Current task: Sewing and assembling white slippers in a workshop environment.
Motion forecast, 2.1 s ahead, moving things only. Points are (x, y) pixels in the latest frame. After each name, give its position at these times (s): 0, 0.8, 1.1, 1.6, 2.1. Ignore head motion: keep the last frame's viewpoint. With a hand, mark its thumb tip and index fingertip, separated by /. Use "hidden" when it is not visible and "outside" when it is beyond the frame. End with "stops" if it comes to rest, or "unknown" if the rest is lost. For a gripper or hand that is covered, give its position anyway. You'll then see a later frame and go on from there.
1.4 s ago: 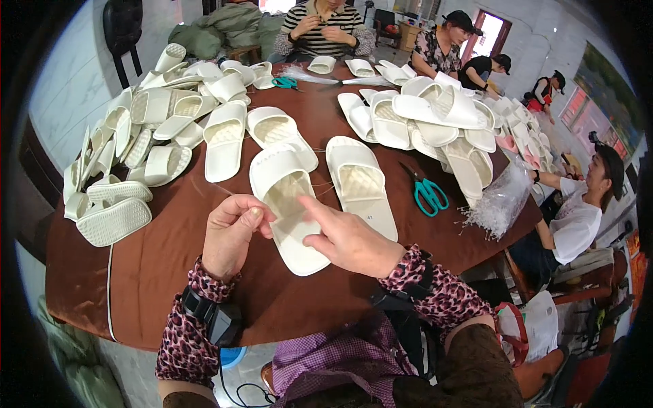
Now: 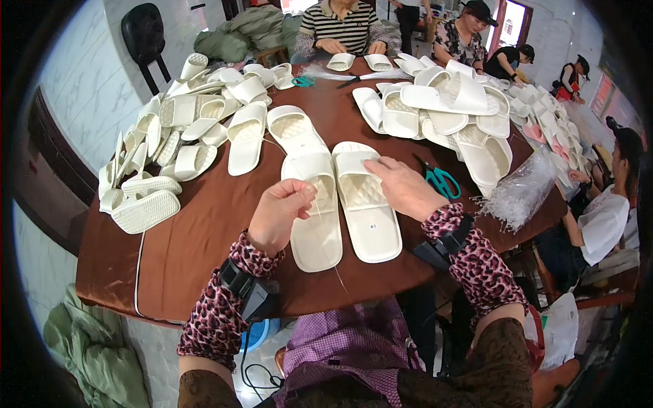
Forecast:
thin clear plastic tie: (320, 217) (345, 220) (349, 224) (369, 246) (396, 267)
left hand: (311, 191)/(315, 194) (332, 242)/(332, 245) (338, 235)/(344, 219) (351, 257)/(352, 248) (367, 281)/(370, 270)
right hand: (387, 181)/(371, 160) (376, 227)/(376, 224) (374, 234)/(372, 225) (406, 248)/(401, 236) (423, 267)/(420, 256)

